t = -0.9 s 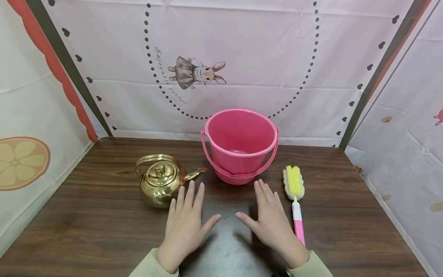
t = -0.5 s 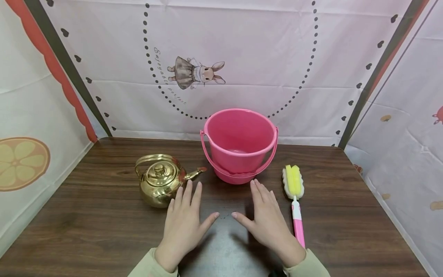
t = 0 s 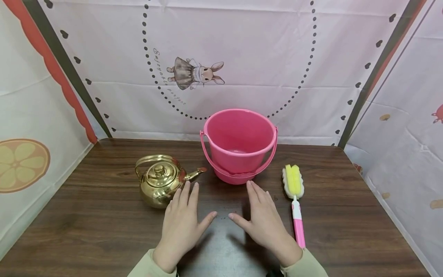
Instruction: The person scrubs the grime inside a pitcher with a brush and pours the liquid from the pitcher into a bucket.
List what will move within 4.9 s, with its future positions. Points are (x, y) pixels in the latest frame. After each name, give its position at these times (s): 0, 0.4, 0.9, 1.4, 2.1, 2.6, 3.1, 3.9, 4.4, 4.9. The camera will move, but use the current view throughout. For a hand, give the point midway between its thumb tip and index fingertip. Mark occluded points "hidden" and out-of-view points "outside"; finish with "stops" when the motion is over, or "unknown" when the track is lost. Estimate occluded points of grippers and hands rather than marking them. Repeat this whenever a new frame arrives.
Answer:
right hand: (230, 197) (227, 197) (222, 197) (218, 198) (212, 198) (207, 198) unknown

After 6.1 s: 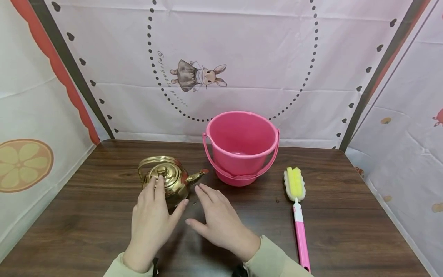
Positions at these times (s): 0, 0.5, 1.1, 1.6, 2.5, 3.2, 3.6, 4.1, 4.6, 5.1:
left hand: (166, 188) (165, 188) (160, 186) (159, 186) (151, 184) (135, 180) (133, 179) (130, 177) stops
right hand: (184, 202) (181, 201) (182, 196) (179, 196) (175, 195) (171, 193) (168, 192) (162, 190) (159, 188) (157, 187)

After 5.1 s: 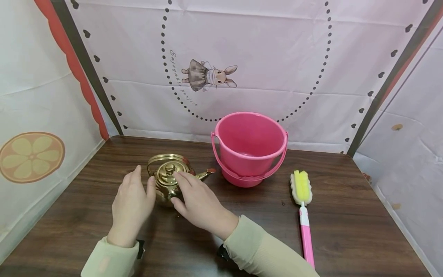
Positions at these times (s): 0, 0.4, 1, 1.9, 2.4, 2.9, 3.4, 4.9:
left hand: (138, 171) (137, 170) (139, 169) (144, 161) stops
right hand: (166, 184) (164, 183) (164, 179) (164, 174) (161, 174) (160, 171) (159, 168) (159, 167)

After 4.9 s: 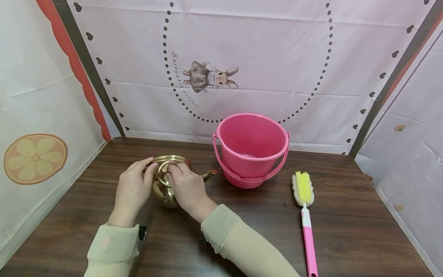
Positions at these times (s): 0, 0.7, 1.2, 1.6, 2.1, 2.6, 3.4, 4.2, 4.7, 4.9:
gold teapot lid: (172, 173) (171, 175) (172, 176) (171, 179) (172, 183) (174, 185) (180, 190) (185, 191) (189, 191) (189, 191)
right hand: (160, 168) (161, 169) (162, 171) (161, 174) (162, 177) (164, 179) (171, 184) (176, 186) (179, 187) (180, 187)

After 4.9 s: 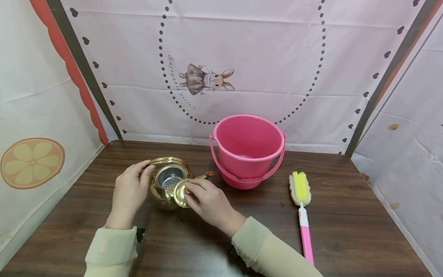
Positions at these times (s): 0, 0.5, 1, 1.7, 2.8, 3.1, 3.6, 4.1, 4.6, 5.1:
gold teapot lid: (186, 192) (189, 193) (193, 193) (198, 193) (203, 195) (206, 195) (209, 195) (211, 195) (214, 196) (217, 197)

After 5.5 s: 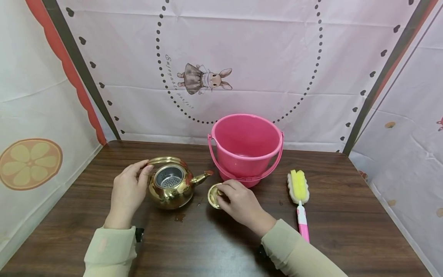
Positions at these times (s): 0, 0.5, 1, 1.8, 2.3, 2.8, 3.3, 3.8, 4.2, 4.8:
gold teapot lid: (219, 196) (223, 197) (226, 198) (233, 200) (237, 202) (242, 204) (246, 206) (251, 207) (253, 208) (254, 208)
right hand: (209, 191) (212, 192) (216, 193) (222, 194) (226, 197) (231, 199) (235, 202) (240, 202) (244, 203) (246, 203)

